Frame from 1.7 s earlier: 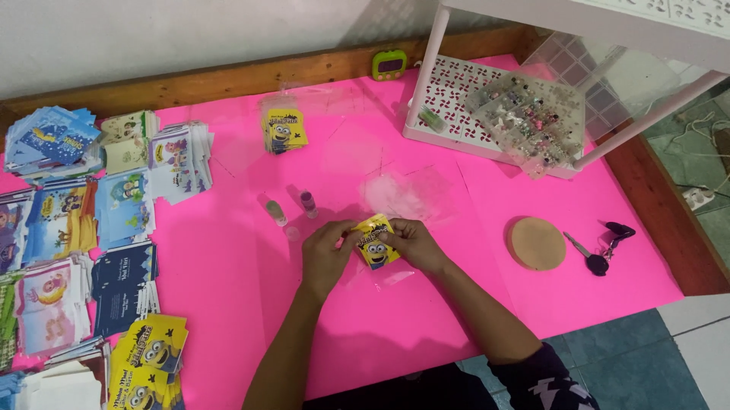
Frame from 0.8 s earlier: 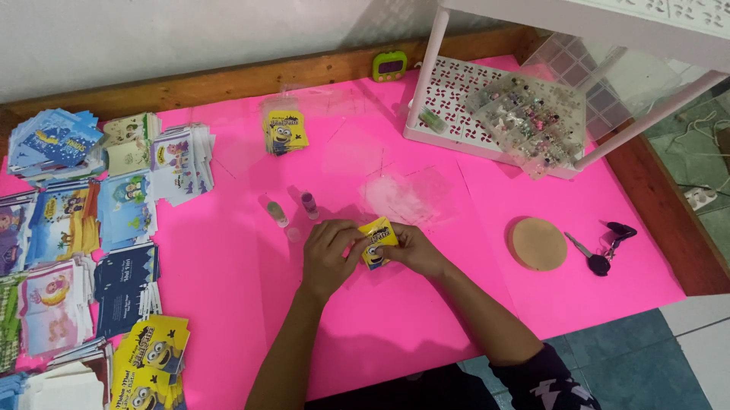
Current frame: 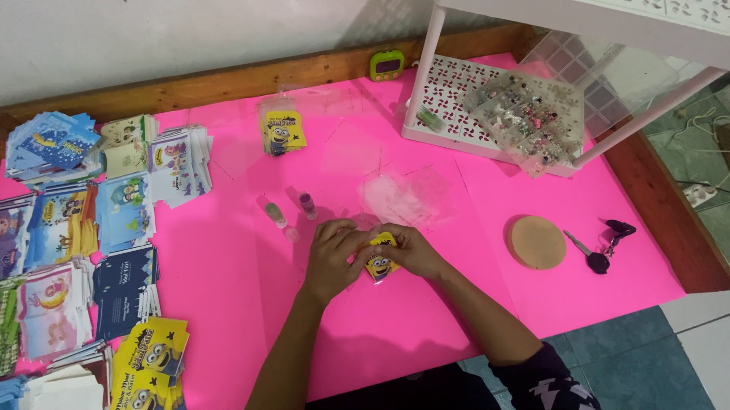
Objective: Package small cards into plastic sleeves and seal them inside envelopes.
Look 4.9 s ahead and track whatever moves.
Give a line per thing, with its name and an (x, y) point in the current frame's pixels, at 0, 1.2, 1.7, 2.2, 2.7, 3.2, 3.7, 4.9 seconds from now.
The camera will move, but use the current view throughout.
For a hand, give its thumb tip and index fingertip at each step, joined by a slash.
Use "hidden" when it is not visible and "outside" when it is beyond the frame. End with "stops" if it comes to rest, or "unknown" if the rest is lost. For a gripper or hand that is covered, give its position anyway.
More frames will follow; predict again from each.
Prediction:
yellow Minion envelope in clear sleeve: (381, 255) (380, 251) (380, 250) (382, 216) (373, 214) (381, 200) (384, 194) (296, 129)
left hand: (372, 244)/(374, 234) (361, 238)/(360, 238) (360, 238)/(359, 231) (365, 234)/(359, 221) (361, 230)/(361, 227) (363, 232)/(361, 233) (376, 232)/(357, 206) (376, 242)/(365, 227)
right hand: (371, 252)/(368, 242) (372, 246)/(368, 247) (374, 248)/(368, 245) (384, 220)/(382, 213) (386, 225)/(386, 220) (392, 209)/(390, 209) (398, 204)/(397, 204) (309, 135)/(312, 135)

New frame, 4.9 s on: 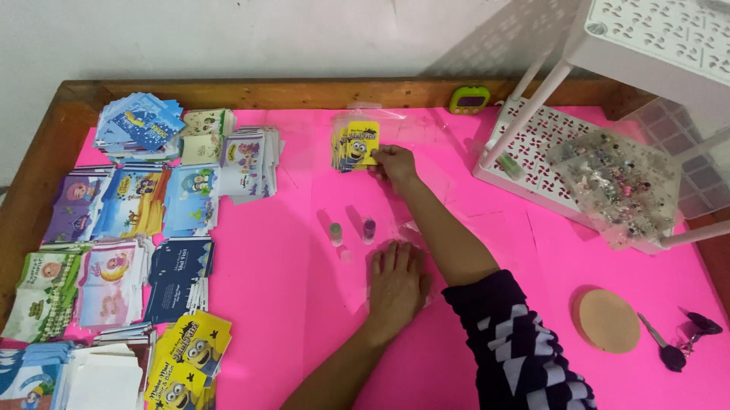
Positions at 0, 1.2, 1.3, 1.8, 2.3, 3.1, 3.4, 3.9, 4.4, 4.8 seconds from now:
yellow Minion envelope in clear sleeve: (362, 143) (363, 169) stops
unfolded yellow Minion envelope with white back: (188, 359) (188, 359) (188, 359) (194, 381) (336, 268) (421, 280) (420, 292) stops
green and white glue stick: (335, 233) (335, 233) (335, 233) (335, 233) (335, 233) (335, 233) (335, 233) (335, 233) (327, 241) (319, 240)
left hand: (426, 276)/(417, 259) (429, 278)/(422, 259) (431, 281)/(422, 264) (431, 285)/(424, 267) (375, 271)/(386, 266) (385, 268)/(394, 253) (390, 273)/(397, 259) (357, 251)/(352, 256) (338, 246)/(324, 246) (319, 243)/(313, 228)
right hand: (373, 152)/(376, 152) (305, 323)/(301, 308) (253, 389)/(227, 362) (231, 352)/(228, 357) (354, 285)/(351, 276) (443, 276)/(462, 252) (420, 287)/(416, 283) (397, 298)/(399, 279) (396, 299)/(399, 279) (405, 317)/(402, 286)

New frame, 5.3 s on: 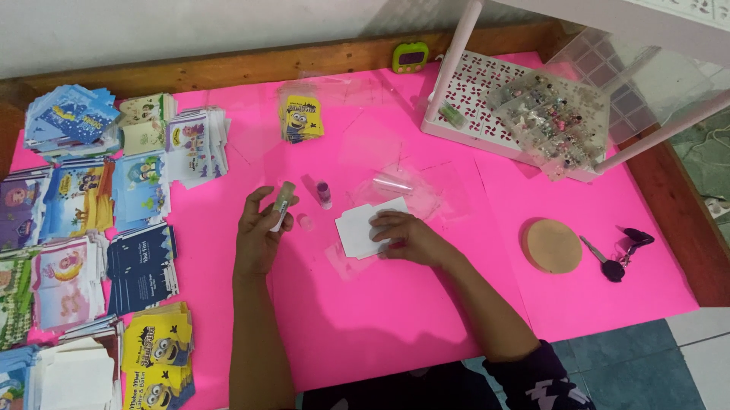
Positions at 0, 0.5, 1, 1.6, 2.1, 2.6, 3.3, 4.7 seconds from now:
green and white glue stick: (281, 206) (317, 233) (323, 230) (328, 239) (310, 232) (282, 223) (268, 206) (336, 231)
empty clear plastic sleeve: (346, 259) (346, 259) (346, 259) (358, 254) (342, 242) (314, 230) (300, 212) (290, 213)
left hand: (278, 212)/(273, 189) (314, 241)/(317, 222) (322, 238)/(319, 219) (324, 230)/(327, 229) (312, 230)/(309, 221) (286, 224)/(277, 216) (273, 208)/(264, 201) (334, 236)/(328, 212)
right hand: (379, 253)/(373, 242) (385, 250)/(381, 245) (380, 243)/(377, 242) (376, 243)/(378, 238) (384, 232)/(386, 231) (380, 240)/(385, 239) (370, 245)/(369, 236) (368, 251)/(367, 235)

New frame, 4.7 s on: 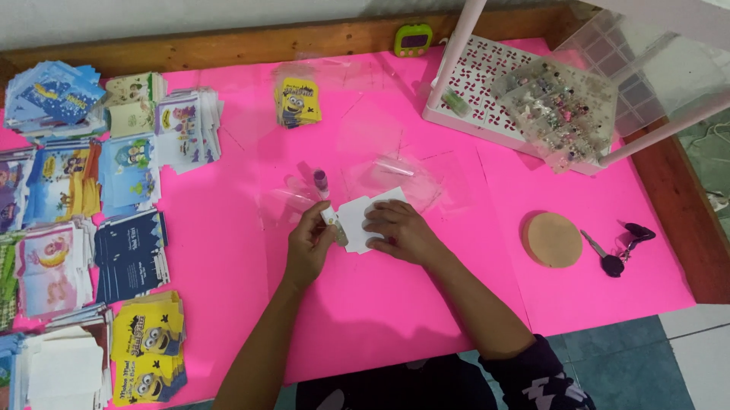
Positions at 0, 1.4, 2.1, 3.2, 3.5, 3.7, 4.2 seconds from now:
green and white glue stick: (334, 225) (345, 232) (339, 218) (334, 213) (345, 223) (359, 229) (375, 236)
left hand: (333, 230)/(326, 205) (346, 240)/(347, 222) (339, 225)/(341, 207) (333, 219)/(334, 204) (346, 232)/(340, 211) (359, 239)/(357, 217) (373, 244)/(376, 225)
right hand: (366, 244)/(366, 229) (365, 244)/(363, 230) (365, 245)/(364, 230) (366, 243)/(364, 230) (379, 225)/(365, 219) stops

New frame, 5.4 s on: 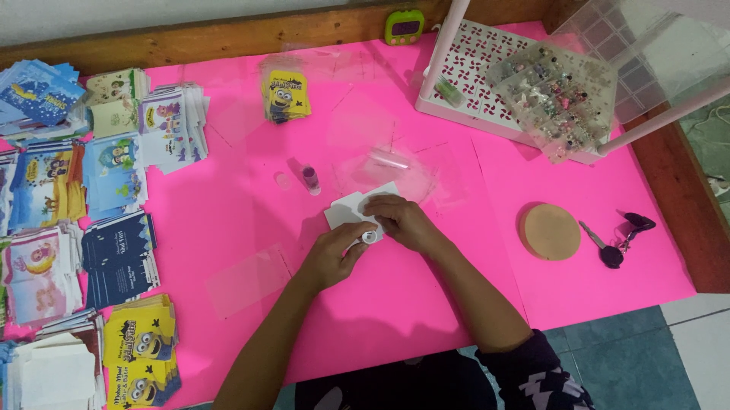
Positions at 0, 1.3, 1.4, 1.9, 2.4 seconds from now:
green and white glue stick: (370, 236) (355, 241) (354, 241) (311, 219) (267, 200)
left hand: (364, 243)/(375, 226) (352, 247)/(364, 230) (352, 247)/(363, 230) (301, 220)/(303, 206) (290, 198)/(280, 190)

